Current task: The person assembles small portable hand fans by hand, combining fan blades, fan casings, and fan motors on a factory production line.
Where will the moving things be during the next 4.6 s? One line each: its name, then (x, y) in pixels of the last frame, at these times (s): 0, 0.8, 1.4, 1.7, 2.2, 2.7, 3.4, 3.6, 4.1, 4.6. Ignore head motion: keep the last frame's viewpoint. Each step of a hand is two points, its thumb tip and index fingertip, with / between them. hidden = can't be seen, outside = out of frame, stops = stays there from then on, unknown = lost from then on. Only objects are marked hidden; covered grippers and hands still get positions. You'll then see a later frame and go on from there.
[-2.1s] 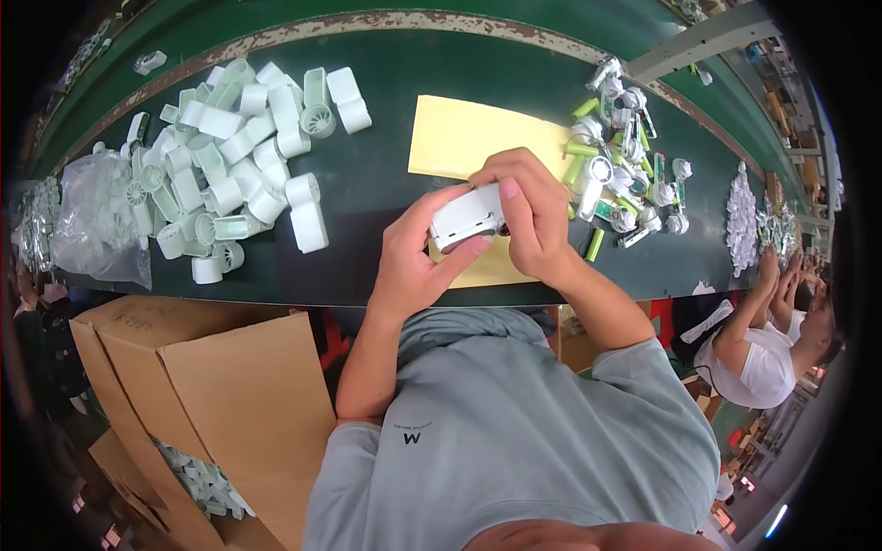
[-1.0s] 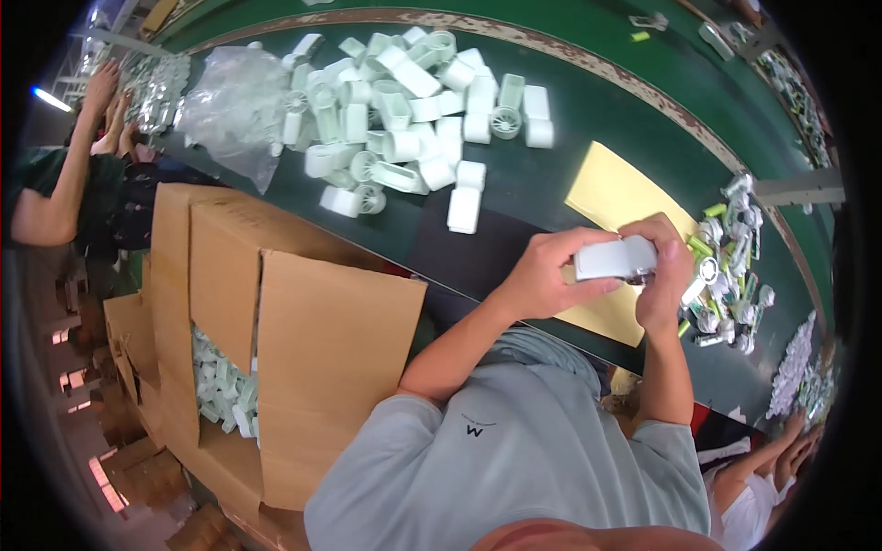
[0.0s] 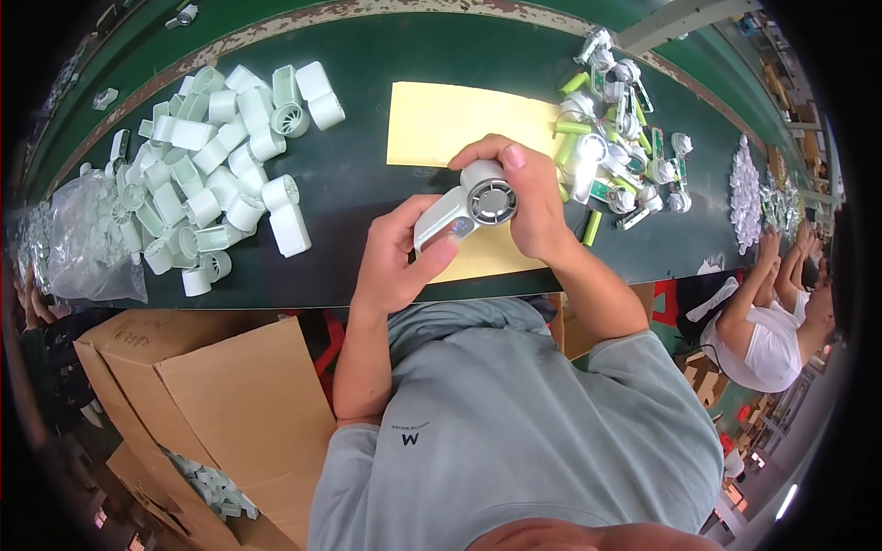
assembled pale green hand fan: (466, 205) (449, 204) outside outside outside outside outside outside hidden hidden
pale green fan casing: (320, 95) (320, 95) (320, 95) (320, 95) (320, 95) (385, 100) (391, 177) (389, 172) (436, 216) (474, 238)
fan motor assembly with green battery: hidden hidden outside outside outside outside (444, 266) (446, 246) (468, 179) (501, 190)
left hand: (451, 236)/(455, 217) (452, 237)/(440, 201) (378, 104)/(334, 69) (358, 116)/(321, 85) (400, 100)/(370, 78) (380, 118)/(370, 71) (356, 159)/(411, 152) (370, 160)/(395, 146) (430, 201)/(451, 160) (469, 235)/(488, 194)
right hand: (515, 144)/(461, 170) (495, 157)/(445, 157) outside outside outside (477, 2)/outside (461, 260)/(460, 238) (471, 261)/(466, 242) (501, 214)/(502, 185) (511, 199)/(498, 159)

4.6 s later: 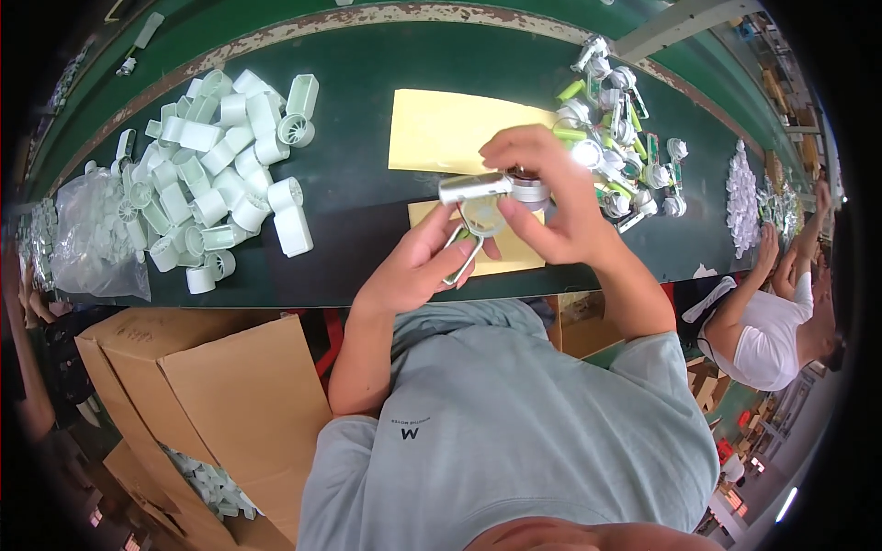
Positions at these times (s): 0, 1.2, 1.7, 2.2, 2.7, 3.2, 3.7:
pale green fan casing: (471, 237) (376, 173) (409, 190) (400, 212) (410, 198) (451, 248) (450, 220)
fan motor assembly with green battery: (493, 187) (329, 159) (353, 167) (365, 170) (359, 163) (419, 191) (458, 184)
small black foam pad: hidden (446, 250) (458, 236) (407, 213) (414, 210) (457, 259) (456, 225)
left hand: (468, 236)/(486, 197) (383, 179)/(377, 146) (403, 205)/(420, 177) (403, 224)/(430, 207) (405, 210)/(425, 183) (448, 249)/(473, 229) (476, 241)/(470, 205)
right hand: (508, 201)/(495, 163) (453, 247)/(459, 240) (466, 251)/(469, 230) (431, 215)/(425, 204) (469, 148)/(453, 135) (473, 163)/(439, 164) (491, 202)/(475, 169)

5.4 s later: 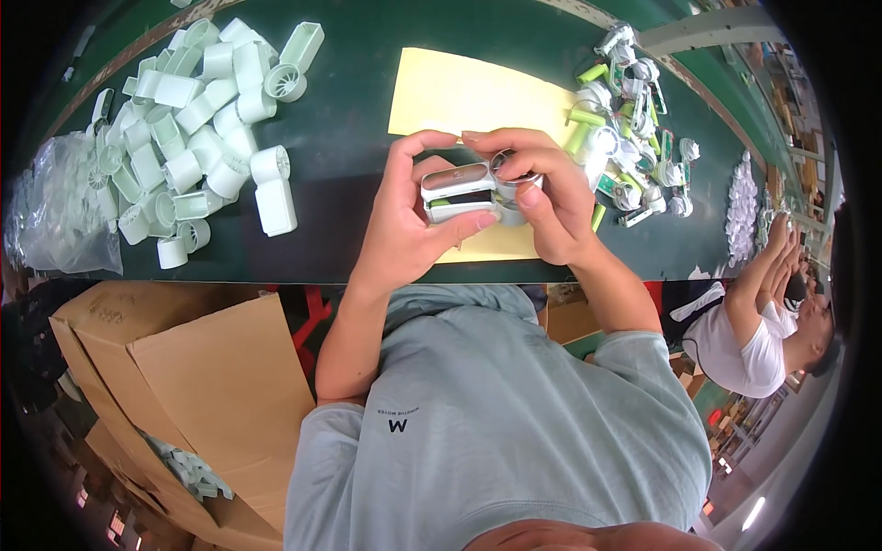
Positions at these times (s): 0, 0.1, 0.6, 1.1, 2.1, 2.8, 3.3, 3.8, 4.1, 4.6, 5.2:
pale green fan casing: (473, 209) (471, 210) (469, 213) (473, 211) (472, 193) (500, 195) (496, 194) (508, 201) (504, 195) (489, 181) (482, 173)
fan motor assembly with green battery: (478, 175) (477, 173) (475, 182) (479, 183) (476, 180) (502, 220) (499, 221) (498, 207) (498, 198) (497, 184) (501, 187)
left hand: (490, 218)/(450, 139) (491, 219)/(456, 142) (498, 223)/(469, 143) (502, 224)/(476, 149) (488, 207)/(473, 160) (501, 217)/(487, 168) (499, 226)/(486, 165) (503, 227)/(489, 174) (497, 216)/(480, 174) (471, 204)/(472, 181) (474, 204)/(467, 164)
right hand: (521, 184)/(498, 169) (527, 186)/(504, 172) (533, 192)/(510, 175) (535, 194)/(513, 177) (524, 199)/(502, 188) (540, 142)/(503, 167) (539, 149)/(506, 165) (558, 153)/(513, 170) (562, 136)/(500, 164) (536, 121)/(486, 143) (536, 125)/(487, 131)

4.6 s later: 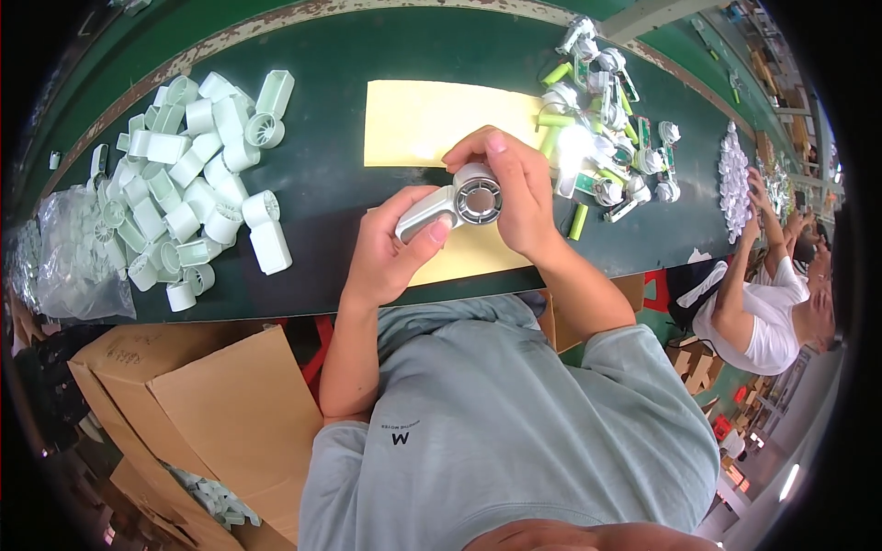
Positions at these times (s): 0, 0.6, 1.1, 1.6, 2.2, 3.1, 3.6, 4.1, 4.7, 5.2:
pale green fan casing: (446, 205) (435, 200) (454, 228) (476, 231) (473, 232) (398, 159) outside stops
fan motor assembly with green battery: (455, 207) (454, 210) (433, 211) (459, 209) (447, 183) (429, 148) outside stops
pale green fan casing: (270, 109) (270, 109) (270, 109) (270, 109) (270, 109) (270, 109) (310, 115) (359, 125) (388, 143) (392, 125)
fan motor assembly with green battery: (576, 34) (576, 34) (576, 34) (576, 34) (576, 34) (576, 34) (576, 34) (576, 34) (581, 49) (584, 62)
left hand: (447, 225)/(448, 202) (449, 225)/(440, 186) (416, 185)/(461, 228) (472, 236)/(457, 186) (471, 241)/(458, 205) (420, 182)/(386, 171) (311, 88)/(287, 63) (377, 107)/(344, 83) (356, 114)/(373, 110) (341, 134)/(389, 105)
right hand: (495, 136)/(454, 165) (495, 140)/(453, 153) (524, 190)/(470, 192) (537, 183)/(495, 196) (518, 170)/(498, 204) (435, 151)/(421, 122) (434, 14)/(433, 5) (468, 30)/(467, 19) (583, 81)/(573, 62) (595, 66)/(578, 51)

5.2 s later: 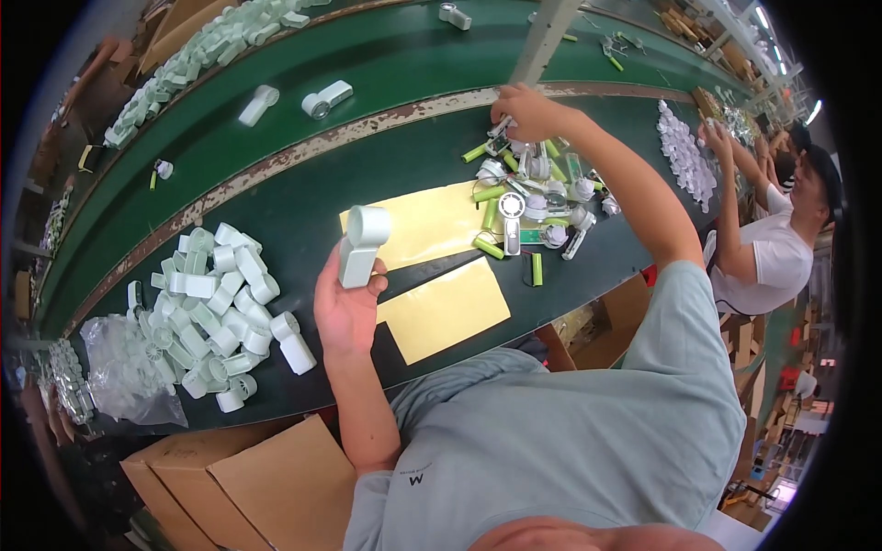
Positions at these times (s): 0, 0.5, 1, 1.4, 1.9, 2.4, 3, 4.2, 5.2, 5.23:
pale green fan casing: (362, 245) (385, 262) (384, 261) (345, 270) (348, 269) (325, 286) (362, 287) (384, 309) (359, 252) (362, 254)
fan motor assembly with green battery: (502, 128) (505, 102) (412, 185) (410, 314) (408, 329) (366, 363) (370, 367) (377, 368) (388, 314) (383, 313)
small black foam pad: hidden hidden hidden hidden hidden hidden (428, 316) (378, 311) (361, 271) (365, 271)
left hand: (327, 262)/(355, 231) (355, 266)/(383, 249) (345, 259)/(386, 243) (327, 274)/(349, 253) (355, 275)/(352, 249) (332, 305)/(338, 279) (361, 301)/(356, 274) (381, 319)/(391, 278) (353, 278)/(363, 248) (357, 278)/(363, 248)
right hand: (514, 127)/(496, 119) (512, 107)/(509, 103) (440, 174)/(414, 169) (437, 327)/(412, 303) (445, 336)/(416, 324) (408, 338)/(400, 318) (442, 308)/(438, 300) (403, 308)/(400, 293) (420, 328)/(415, 286) (419, 330)/(413, 284)

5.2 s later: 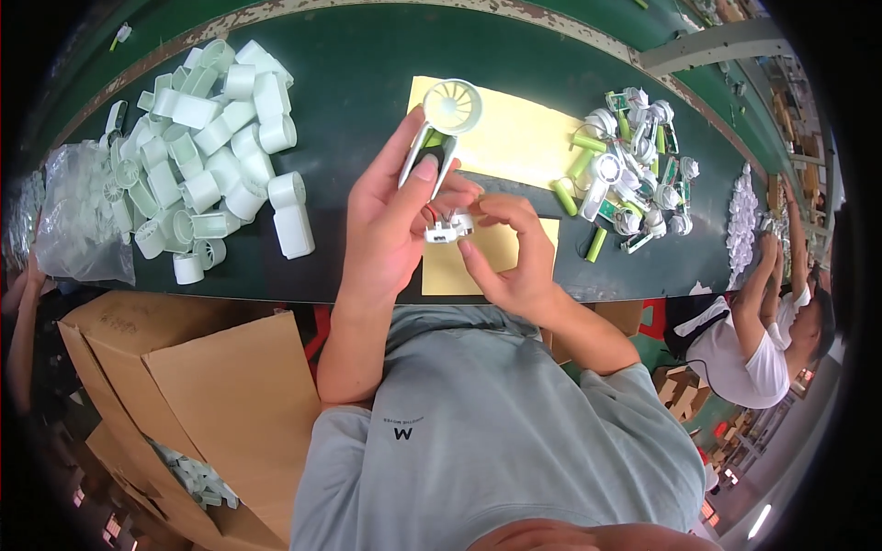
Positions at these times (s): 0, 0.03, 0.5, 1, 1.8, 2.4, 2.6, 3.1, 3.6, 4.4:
pale green fan casing: (440, 132) (442, 136) (442, 127) (479, 219) (469, 218) (474, 208) (488, 197) (488, 214) (502, 212) (495, 229)
fan motor assembly with green battery: (449, 227) (444, 222) (471, 216) (476, 181) (476, 196) (479, 194) (499, 219) (506, 232) (534, 232) hidden
small black foam pad: (430, 156) (433, 158) (435, 153) (462, 211) hidden hidden hidden hidden hidden hidden
left hand: (417, 161)/(441, 129) (423, 163)/(441, 129) (426, 161)/(435, 115) (420, 200)/(468, 190) (447, 227)/(468, 187) (480, 222)/(473, 176) (491, 226)/(478, 175) (499, 240)/(482, 195) (505, 238)/(493, 183) (463, 181)/(504, 237)
right hand: (458, 251)/(483, 204) (456, 253)/(483, 201) (465, 240)/(487, 202) (511, 192)/(501, 159) (519, 209)/(492, 182) (519, 208)/(495, 181) (526, 181)/(501, 152) (529, 159)/(506, 179) (563, 168)/(514, 177) (539, 189)/(502, 190)

